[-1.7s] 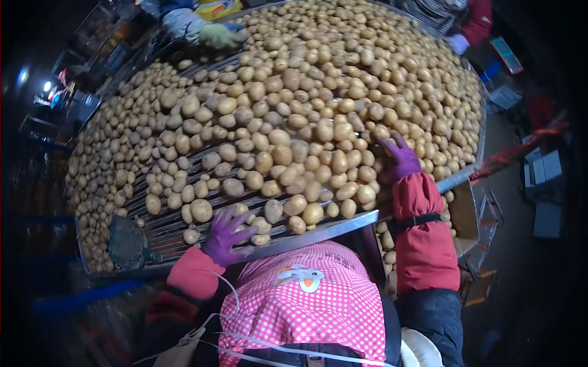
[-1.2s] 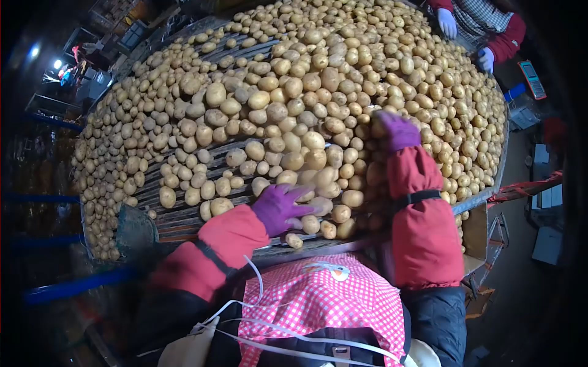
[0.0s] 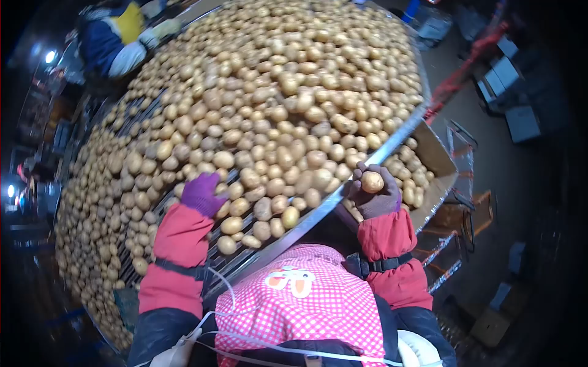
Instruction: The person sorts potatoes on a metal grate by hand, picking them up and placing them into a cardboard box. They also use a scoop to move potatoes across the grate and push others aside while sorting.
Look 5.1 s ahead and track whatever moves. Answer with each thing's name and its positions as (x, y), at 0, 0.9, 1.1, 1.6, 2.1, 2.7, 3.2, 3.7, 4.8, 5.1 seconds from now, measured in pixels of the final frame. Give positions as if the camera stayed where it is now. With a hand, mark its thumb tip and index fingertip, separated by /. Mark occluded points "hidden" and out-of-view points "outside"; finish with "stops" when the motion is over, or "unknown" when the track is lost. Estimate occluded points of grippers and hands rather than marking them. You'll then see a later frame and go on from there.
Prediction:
round yellow potato: (372, 182) (449, 254) hidden hidden hidden hidden hidden hidden hidden hidden
large oval yellow potato: hidden (373, 185) (392, 199) (416, 306) hidden hidden hidden hidden hidden hidden
smooth yellow potato: (290, 217) (290, 217) (290, 217) (290, 217) (290, 217) (290, 217) (387, 216) (455, 211) hidden hidden
left hand: (226, 194)/(217, 179) (374, 171)/(378, 167) (395, 190)/(396, 184) (352, 175)/(355, 178) (225, 211)/(218, 189) (234, 246)/(233, 230) (231, 230)/(223, 211) (286, 211)/(292, 187) (284, 189)/(285, 150) (283, 182)/(286, 144)
right hand: (388, 170)/(373, 163) (458, 263)/(454, 248) (444, 239)/(438, 221) (429, 298)/(418, 296) (414, 198)/(414, 188) (303, 142)/(298, 130) (282, 222)/(285, 208) (456, 215)/(456, 204) (320, 113)/(307, 92) (334, 80)/(326, 62)

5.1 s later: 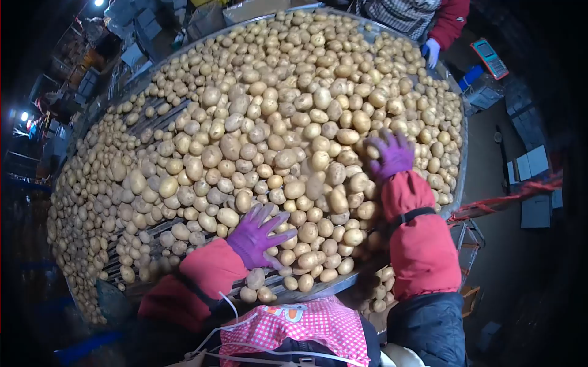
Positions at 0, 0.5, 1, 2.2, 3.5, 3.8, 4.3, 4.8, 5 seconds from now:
left hand: (281, 268)/(295, 232) (287, 264)/(298, 233) (290, 260)/(299, 230) (294, 265)/(302, 234) (286, 265)/(300, 233) (288, 255)/(299, 229) (288, 262)/(297, 232) stops
right hand: (372, 163)/(370, 140) (404, 114)/(411, 95) (365, 109)/(363, 89) (439, 143)/(422, 138) (326, 133)/(318, 113) (336, 103)/(333, 90) (375, 119)/(376, 101) (339, 181)/(325, 163) (359, 142)/(350, 123)

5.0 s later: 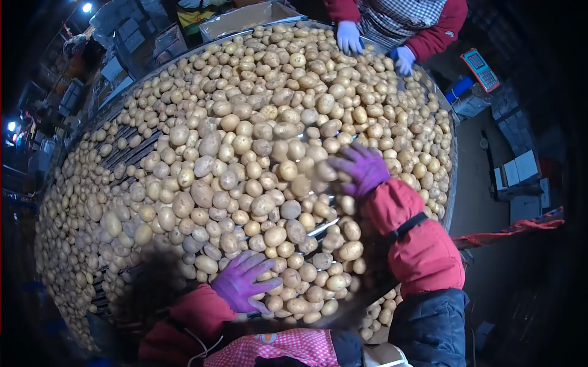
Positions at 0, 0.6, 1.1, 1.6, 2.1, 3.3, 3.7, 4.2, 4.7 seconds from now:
small tan potato: hidden hidden hidden (375, 155) (429, 325) hidden hidden hidden hidden
left hand: (270, 311)/(278, 283) (273, 310)/(282, 282) (271, 303)/(278, 280) (268, 310)/(280, 282) (279, 316)/(289, 286) (285, 309)/(290, 277) (281, 306)/(290, 277) (282, 307)/(289, 277) (276, 308)/(286, 278)
right hand: (342, 183)/(332, 163) (350, 213)/(346, 196) (358, 135)/(353, 126) (381, 148)/(370, 143) (438, 317)/(434, 317) (375, 163)/(403, 139) (349, 126)/(365, 102) (354, 252)/(341, 234) (372, 155)/(370, 137)

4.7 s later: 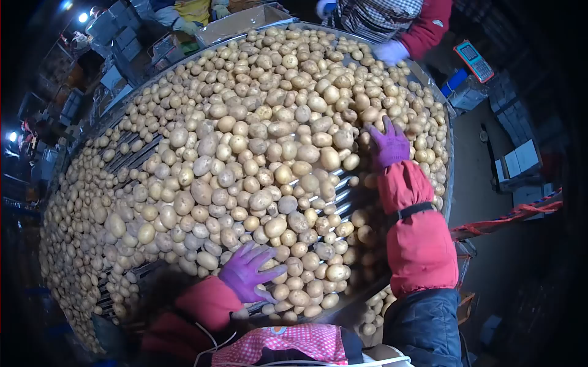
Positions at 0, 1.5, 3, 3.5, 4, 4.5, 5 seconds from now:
handful of small potatoes: hidden hidden hidden hidden (362, 215) (452, 284) hidden
left hand: (275, 301)/(283, 271) (277, 303)/(287, 272) (268, 295)/(274, 270) (290, 220)/(296, 202) (264, 271)/(265, 256) (272, 268)/(275, 256) (271, 266)/(272, 250)
right hand: (364, 148)/(362, 131) (415, 279)/(414, 274) (325, 214)/(326, 201) (303, 204)/(308, 190) (372, 196)/(355, 187) (459, 273)/(458, 270) (325, 195)/(329, 181)

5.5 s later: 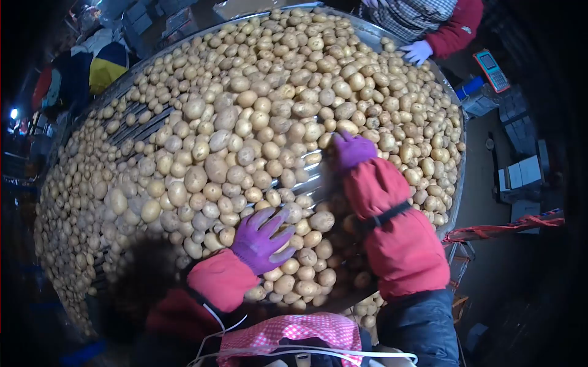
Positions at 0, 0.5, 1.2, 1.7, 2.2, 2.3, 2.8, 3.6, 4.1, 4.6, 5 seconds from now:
handful of small potatoes: hidden hidden hidden hidden hidden hidden hidden hidden hidden (335, 163) (421, 271)
right hand: (334, 152)/(337, 140) (336, 139)/(340, 128) (328, 168)/(332, 163) (420, 215)/(419, 204) (463, 251)/(465, 243) (433, 225)/(440, 211) (379, 148)/(377, 134) (375, 172)/(378, 168) (348, 176)/(352, 168) (339, 156)/(336, 156) (436, 269)/(432, 256)

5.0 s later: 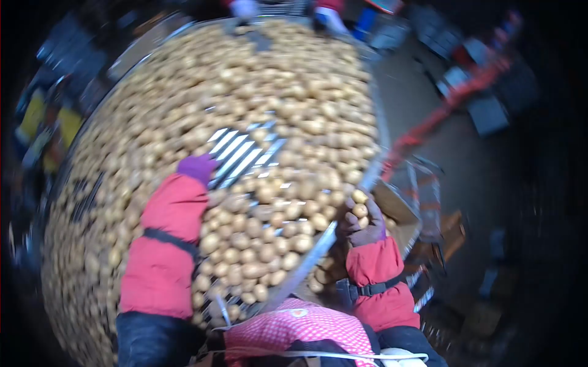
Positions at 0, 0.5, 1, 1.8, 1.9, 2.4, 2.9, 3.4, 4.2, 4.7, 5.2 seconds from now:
right hand: (375, 198)/(365, 188) (430, 230)/(416, 218) (374, 240)/(357, 230) (402, 211)/(394, 207) (427, 203)/(419, 200) (411, 188)/(398, 180) (205, 148)/(190, 140) (238, 91)/(235, 82) (203, 162)/(201, 148) (201, 173)/(196, 160) (214, 165)/(211, 159)

